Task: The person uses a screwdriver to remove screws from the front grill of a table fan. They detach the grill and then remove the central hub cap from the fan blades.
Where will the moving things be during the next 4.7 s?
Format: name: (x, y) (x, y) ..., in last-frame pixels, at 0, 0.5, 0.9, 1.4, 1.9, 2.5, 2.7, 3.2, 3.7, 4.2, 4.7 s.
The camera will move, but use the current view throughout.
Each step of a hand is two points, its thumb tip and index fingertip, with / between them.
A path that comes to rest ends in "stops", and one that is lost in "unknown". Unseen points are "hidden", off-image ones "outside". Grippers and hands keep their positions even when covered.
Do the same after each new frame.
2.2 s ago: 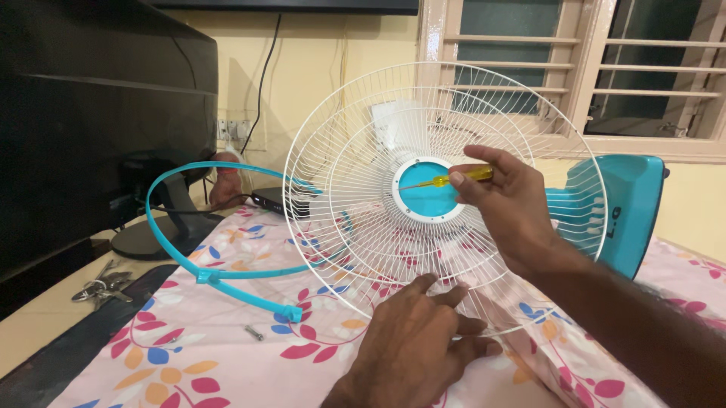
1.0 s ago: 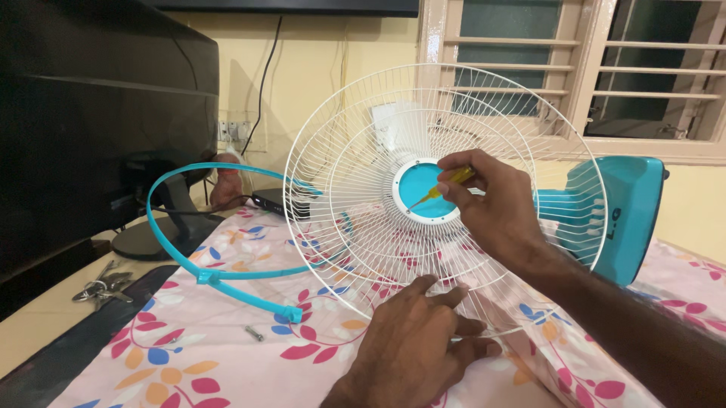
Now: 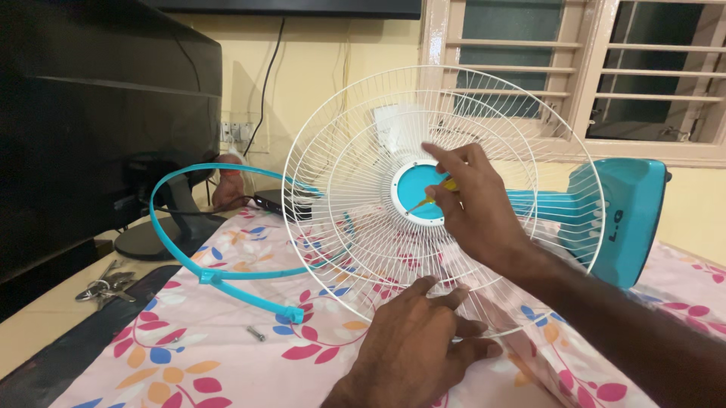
yellow screwdriver: (438, 194) (435, 189) (432, 184) (423, 181) (426, 183) (420, 180) (416, 179) (421, 178) (430, 179) (423, 185) (427, 186)
left hand: (491, 356)/(477, 333) (491, 354)/(480, 332) (484, 352)/(478, 332) (480, 353)/(480, 334) (481, 351)/(482, 336) (474, 348)/(482, 333) (475, 348)/(481, 335) (478, 350)/(478, 335) (478, 349)/(479, 333) (475, 349)/(481, 333) (481, 353)/(482, 335)
right hand: (430, 190)/(424, 146) (429, 192)/(436, 175) (426, 187)/(430, 147) (421, 179)/(414, 139) (419, 184)/(418, 177) (421, 185)/(391, 147) (414, 181)/(409, 157) (420, 178)/(414, 153) (433, 170)/(431, 149) (427, 176)/(412, 159) (423, 177)/(418, 164)

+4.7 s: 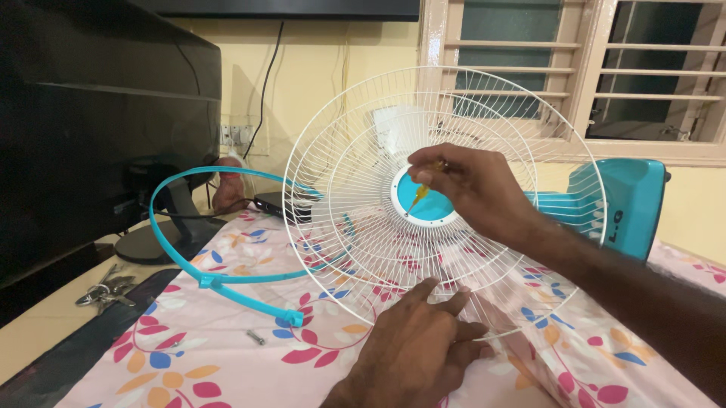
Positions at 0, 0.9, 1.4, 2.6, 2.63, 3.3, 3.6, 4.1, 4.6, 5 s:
right hand: (421, 178)/(415, 165) (431, 179)/(415, 152) (427, 170)/(426, 141) (421, 171)/(416, 141) (423, 171)/(418, 138) (429, 175)/(421, 143) (423, 176)/(423, 157) (417, 178)/(416, 150) (433, 177)/(424, 148) (430, 177)/(427, 140)

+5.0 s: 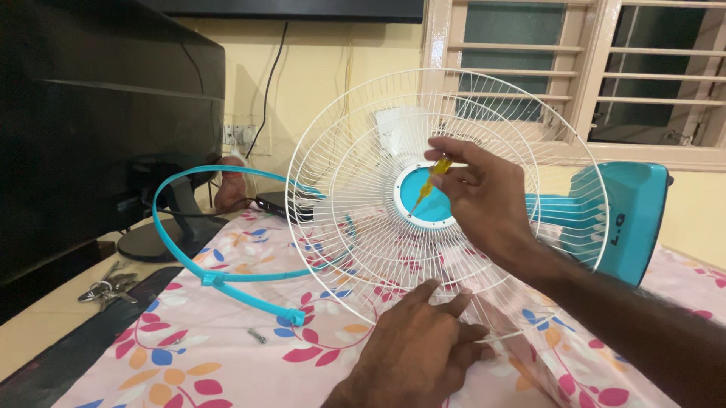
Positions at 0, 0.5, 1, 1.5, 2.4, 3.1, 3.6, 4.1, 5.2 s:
yellow screwdriver: (431, 182) (429, 181) (432, 180) (431, 181) (461, 172) (496, 174) (497, 176) (488, 171) (493, 170)
right hand: (434, 179)/(431, 142) (433, 179)/(422, 141) (436, 177)/(424, 143) (432, 178)/(433, 145) (476, 163)/(484, 137) (502, 165)/(509, 146) (501, 169)/(505, 147) (483, 166)/(482, 133) (494, 156)/(495, 133)

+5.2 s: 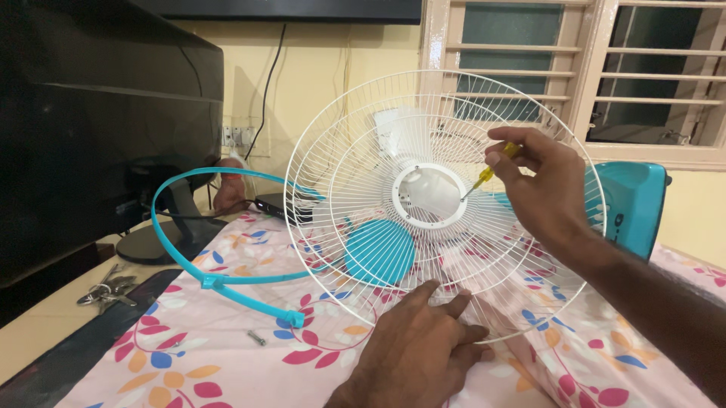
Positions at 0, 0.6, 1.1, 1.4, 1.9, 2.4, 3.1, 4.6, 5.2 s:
yellow screwdriver: (490, 170) (454, 154) (436, 166) (431, 166) (432, 171) (443, 192) (427, 201) (509, 187) (470, 183)
right hand: (490, 157)/(492, 134) (443, 165)/(441, 159) (420, 176)/(418, 164) (425, 172)/(421, 168) (421, 181)/(425, 169) (417, 216)/(420, 209) (407, 220)/(421, 216) (472, 186)/(468, 184) (462, 203)/(456, 191)

